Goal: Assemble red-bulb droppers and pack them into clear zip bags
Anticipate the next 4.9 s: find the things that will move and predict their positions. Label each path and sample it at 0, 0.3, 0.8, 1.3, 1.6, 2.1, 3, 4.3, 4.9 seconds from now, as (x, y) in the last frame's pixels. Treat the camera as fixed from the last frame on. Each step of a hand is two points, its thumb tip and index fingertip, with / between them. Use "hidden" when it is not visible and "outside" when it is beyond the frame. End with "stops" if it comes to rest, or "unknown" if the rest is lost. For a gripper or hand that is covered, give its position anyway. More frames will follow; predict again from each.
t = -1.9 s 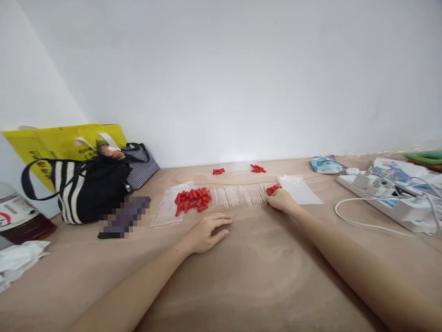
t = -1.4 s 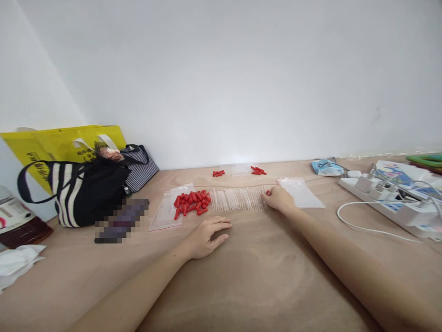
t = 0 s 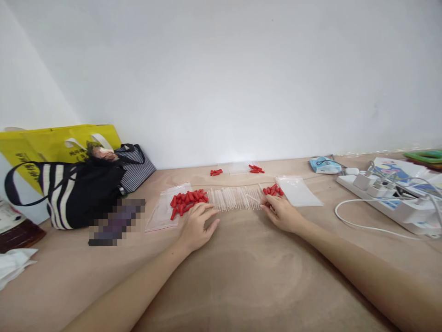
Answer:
clear dropper tube: (254, 200) (250, 210) (250, 210) (249, 210) (248, 214) (246, 216) (241, 213) (239, 218) (238, 218)
red rubber bulb: hidden hidden hidden (204, 198) (228, 218) (226, 217) (231, 214) (227, 218) (228, 217)
left hand: (217, 220)/(219, 214) (216, 209)/(216, 200) (208, 202)/(212, 200) (207, 196)/(208, 197) (221, 220)/(226, 215) (232, 220)/(234, 218) (231, 216)/(236, 216) (232, 218)/(235, 218) (232, 218)/(235, 220)
right hand: (265, 207)/(264, 209) (260, 213)/(260, 215) (261, 214)/(261, 215) (260, 213)/(260, 215) (260, 215)/(258, 217) (251, 218)/(253, 213) (250, 217)/(247, 217) (247, 222)/(242, 222) (245, 222)/(240, 224)

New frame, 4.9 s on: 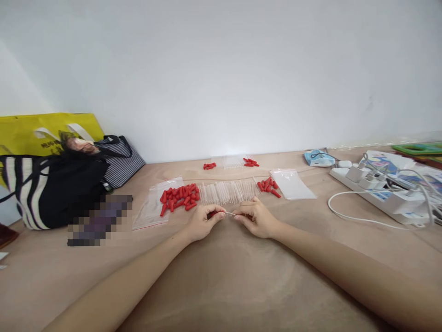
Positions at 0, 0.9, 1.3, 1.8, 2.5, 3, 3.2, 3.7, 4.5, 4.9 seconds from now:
clear dropper tube: (231, 214) (232, 212) (234, 213) (234, 215) (233, 216) (234, 216) (254, 187) hidden hidden hidden
red rubber bulb: (220, 213) (220, 212) (221, 215) (221, 216) (222, 217) (222, 214) (243, 180) (282, 186) hidden hidden
red rubber bulb: hidden hidden hidden hidden hidden hidden hidden hidden (271, 187) (246, 203)
left hand: (224, 214)/(227, 216) (224, 215)/(227, 211) (228, 218)/(228, 215) (228, 217)/(230, 219) (230, 218)/(231, 220) (225, 219)/(227, 212) (218, 220)/(218, 198) (220, 221)/(223, 217) (216, 214)/(216, 213) (207, 199)/(207, 198)
right hand: (237, 218)/(232, 219) (239, 213)/(235, 216) (240, 215)/(237, 213) (239, 216)/(237, 217) (237, 217)/(235, 219) (239, 220)/(236, 218) (256, 192)/(253, 190) (280, 185)/(280, 184) (270, 186)/(272, 188) (248, 205)/(244, 203)

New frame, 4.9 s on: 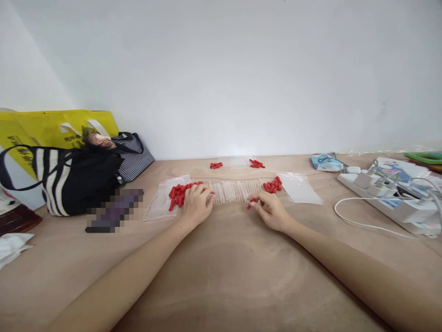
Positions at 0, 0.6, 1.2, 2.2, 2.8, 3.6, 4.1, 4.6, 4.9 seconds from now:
red rubber bulb: (252, 202) (249, 211) (249, 210) (247, 211) (246, 216) (245, 216) (245, 212) (246, 206) (250, 192)
clear dropper tube: hidden hidden (231, 210) (235, 213) (236, 215) (234, 216) (234, 214) (233, 210) (239, 205)
left hand: (213, 196)/(214, 195) (213, 186)/(206, 186) (224, 209)/(222, 213) (231, 211)/(232, 214) (233, 213)/(235, 218) (234, 214)/(234, 220) (231, 215)/(230, 218) (229, 210)/(229, 217) (233, 212)/(234, 217)
right hand: (253, 204)/(249, 202) (248, 216)/(245, 212) (249, 213)/(246, 213) (246, 214)/(243, 215) (244, 218)/(241, 218) (239, 219)/(240, 219) (244, 217)/(241, 213) (243, 211)/(243, 204) (247, 194)/(244, 189)

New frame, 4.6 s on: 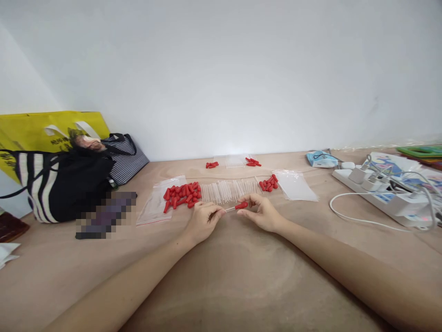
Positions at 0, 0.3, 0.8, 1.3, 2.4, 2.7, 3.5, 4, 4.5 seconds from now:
red rubber bulb: (242, 206) (246, 191) (282, 178) hidden hidden hidden hidden hidden hidden
clear dropper tube: (229, 210) (235, 205) (286, 190) hidden hidden hidden hidden hidden hidden
red rubber bulb: hidden hidden hidden hidden (261, 190) (233, 213) (222, 209) (221, 214) (222, 208)
clear dropper tube: hidden hidden hidden hidden hidden hidden hidden (249, 192) (235, 207)
left hand: (224, 211)/(225, 217) (229, 213)/(230, 217) (216, 205)/(217, 206) (215, 206)/(213, 209) (219, 207)/(217, 209) (230, 217)/(228, 207) (224, 212)/(225, 209) (223, 216)/(226, 215) (222, 210)/(227, 209)
right hand: (239, 212)/(239, 204) (242, 194)/(240, 189) (280, 178)/(282, 183) (261, 182)/(264, 182) (255, 182)/(261, 193) (235, 211)/(238, 212) (258, 185)/(261, 185) (249, 190)/(247, 191) (244, 212)/(236, 210)

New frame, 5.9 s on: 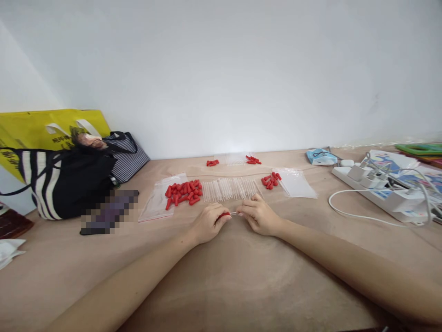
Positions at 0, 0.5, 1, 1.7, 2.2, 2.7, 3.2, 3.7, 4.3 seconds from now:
red rubber bulb: (225, 214) (226, 211) (274, 171) hidden hidden hidden hidden hidden hidden
clear dropper tube: (234, 214) (234, 211) (281, 179) hidden hidden hidden hidden hidden hidden
red rubber bulb: hidden hidden hidden (271, 185) (234, 209) (236, 213) (225, 211) (224, 209) (222, 203)
red rubber bulb: hidden hidden hidden hidden (267, 190) (266, 194) (275, 185) hidden hidden
left hand: (231, 214)/(230, 221) (230, 212)/(231, 217) (224, 211)/(225, 199) (224, 213)/(226, 209) (228, 215)/(229, 202) (235, 213)/(240, 212) (224, 213)/(229, 213) (226, 210)/(228, 212) (222, 204)/(226, 206)
right hand: (242, 213)/(236, 215) (240, 213)/(235, 213) (280, 180)/(278, 179) (273, 187)/(269, 186) (238, 209)/(232, 206) (267, 190)/(263, 189) (269, 185)/(270, 185) (263, 187)/(266, 189) (249, 205)/(238, 203)

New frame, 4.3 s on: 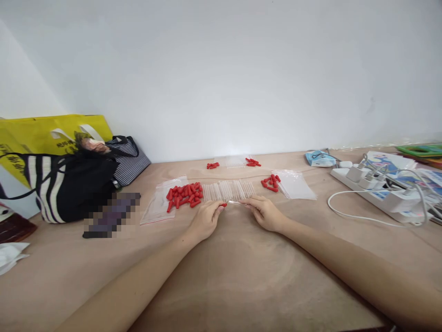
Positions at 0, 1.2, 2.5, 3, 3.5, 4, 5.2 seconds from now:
red rubber bulb: (223, 205) (225, 216) (283, 184) hidden hidden hidden hidden
clear dropper tube: (237, 203) (235, 215) hidden hidden hidden hidden hidden
red rubber bulb: hidden hidden hidden (273, 188) (249, 207) (250, 202) (247, 212)
clear dropper tube: hidden hidden hidden hidden hidden (220, 184) (234, 213)
left hand: (223, 206)/(227, 208) (231, 217)/(230, 221) (223, 214)/(226, 210) (220, 208)/(219, 207) (220, 188)/(212, 190) (219, 188)/(216, 191) (228, 214)/(233, 215)
right hand: (250, 207)/(239, 205) (244, 214)/(239, 217) (280, 183)/(282, 184) (270, 187)/(273, 188) (249, 207)/(252, 207) (250, 204)/(251, 205) (244, 214)/(242, 217)

